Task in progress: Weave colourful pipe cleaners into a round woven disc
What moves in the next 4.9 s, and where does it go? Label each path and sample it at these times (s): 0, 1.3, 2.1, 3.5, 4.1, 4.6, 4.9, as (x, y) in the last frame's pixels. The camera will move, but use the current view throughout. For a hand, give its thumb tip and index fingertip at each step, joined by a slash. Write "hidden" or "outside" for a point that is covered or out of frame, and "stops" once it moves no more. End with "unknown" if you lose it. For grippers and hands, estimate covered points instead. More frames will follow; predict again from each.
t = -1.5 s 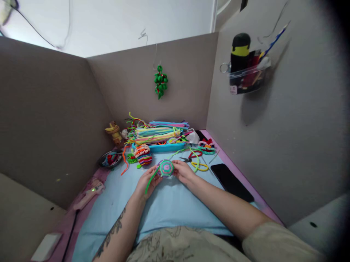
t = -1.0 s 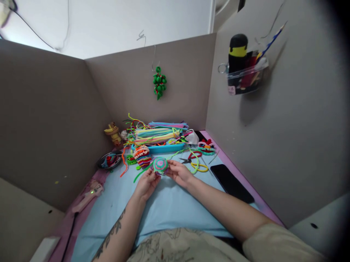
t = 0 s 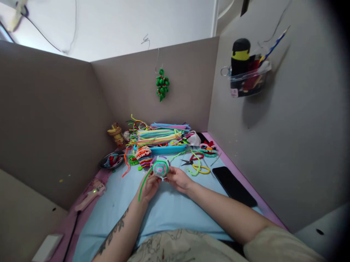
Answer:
woven pipe cleaner disc with green tail: (161, 169) (161, 167) (164, 171) (163, 174) (166, 174) (164, 175) (160, 172)
left hand: (161, 176)/(157, 169) (165, 178)/(164, 172) (166, 183)/(167, 173) (158, 173)/(161, 171) (163, 177)/(162, 169) (161, 174)/(158, 168) (155, 171)/(153, 166)
right hand: (165, 175)/(164, 172) (166, 173)/(165, 172) (168, 177)/(165, 175) (171, 173)/(169, 171) (170, 169)/(173, 167) (171, 168)/(172, 167) (167, 173)/(166, 169)

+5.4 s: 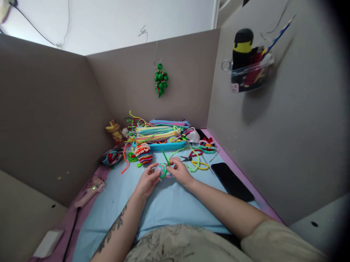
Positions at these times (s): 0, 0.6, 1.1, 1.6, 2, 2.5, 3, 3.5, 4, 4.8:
left hand: (161, 171)/(158, 164) (160, 170)/(159, 166) (161, 169)/(156, 166) (165, 173)/(158, 162) (163, 175)/(159, 164) (156, 168)/(150, 161) (162, 172)/(156, 160) (162, 172)/(158, 161) (161, 171)/(156, 162) (164, 174)/(159, 163)
right hand: (168, 167)/(168, 167) (171, 161)/(172, 164) (167, 166)/(167, 167) (169, 163)/(169, 162) (169, 163)/(169, 164) (168, 165)/(170, 167) (166, 170)/(168, 171) (169, 167)/(165, 164) (171, 165)/(167, 166) (168, 171)/(168, 170)

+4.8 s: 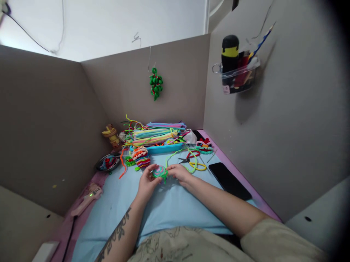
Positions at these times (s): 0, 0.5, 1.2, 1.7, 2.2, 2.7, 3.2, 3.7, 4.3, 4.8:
left hand: (162, 177)/(156, 166) (160, 175)/(154, 166) (156, 172)/(152, 165) (156, 173)/(151, 165) (157, 174)/(152, 165) (153, 171)/(149, 165) (159, 175)/(155, 167) (163, 178)/(158, 167) (161, 177)/(155, 166) (158, 176)/(155, 166)
right hand: (166, 174)/(166, 172) (162, 184)/(161, 175) (163, 174)/(164, 177) (163, 175)/(164, 170) (164, 171)/(164, 169) (167, 169)/(165, 168) (169, 168)/(164, 167) (167, 168)/(167, 170) (163, 180)/(162, 179) (160, 178)/(161, 173)

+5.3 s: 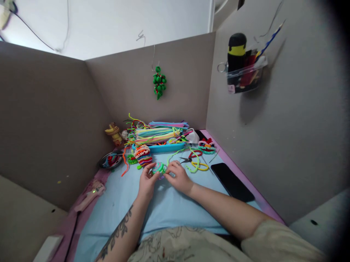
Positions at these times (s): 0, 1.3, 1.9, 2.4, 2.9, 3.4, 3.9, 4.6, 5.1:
left hand: (159, 172)/(155, 164) (165, 176)/(160, 165) (166, 177)/(163, 166) (162, 175)/(159, 166) (161, 173)/(157, 166) (160, 173)/(157, 166) (163, 174)/(161, 167) (164, 174)/(160, 165) (163, 173)/(162, 168)
right hand: (165, 174)/(167, 176) (169, 167)/(168, 167) (172, 166)/(170, 165) (165, 172)/(166, 172) (163, 180)/(163, 172) (160, 176)/(163, 172) (170, 165)/(169, 170) stops

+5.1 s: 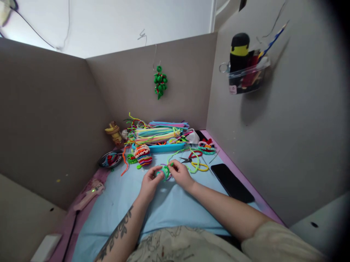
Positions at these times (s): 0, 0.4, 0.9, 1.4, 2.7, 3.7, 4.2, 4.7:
woven pipe cleaner disc with green tail: (165, 172) (164, 173) (165, 173) (163, 174) (164, 175) (165, 182) (164, 181) (163, 178)
right hand: (169, 167)/(168, 169) (168, 167)/(168, 169) (170, 168)/(168, 171) (165, 170)/(167, 171) (167, 168)/(172, 165) (165, 175)/(161, 171) (165, 176)/(165, 176) (165, 170)/(164, 170)

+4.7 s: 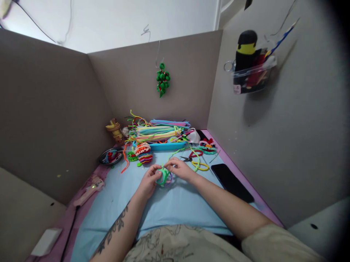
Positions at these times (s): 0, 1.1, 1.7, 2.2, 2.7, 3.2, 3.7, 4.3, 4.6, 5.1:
woven pipe cleaner disc with green tail: (164, 176) (164, 178) (164, 181) (161, 177) (164, 183) (162, 176) (163, 176) (166, 164) (161, 168) (164, 172)
left hand: (162, 173)/(161, 169) (162, 173)/(162, 168) (164, 176)/(163, 169) (158, 171)/(157, 167) (165, 177)/(163, 177) (160, 172)/(159, 166) (165, 180)/(162, 173) (158, 169)/(155, 164) (161, 170)/(157, 162) (162, 170)/(161, 165)
right hand: (166, 168)/(164, 168) (166, 173)/(165, 172) (164, 178)/(165, 180) (166, 174)/(164, 173) (169, 174)/(169, 176) (169, 167)/(167, 163) (165, 178)/(167, 180) (172, 160)/(172, 164) (166, 169)/(168, 170) (166, 171)/(168, 170)

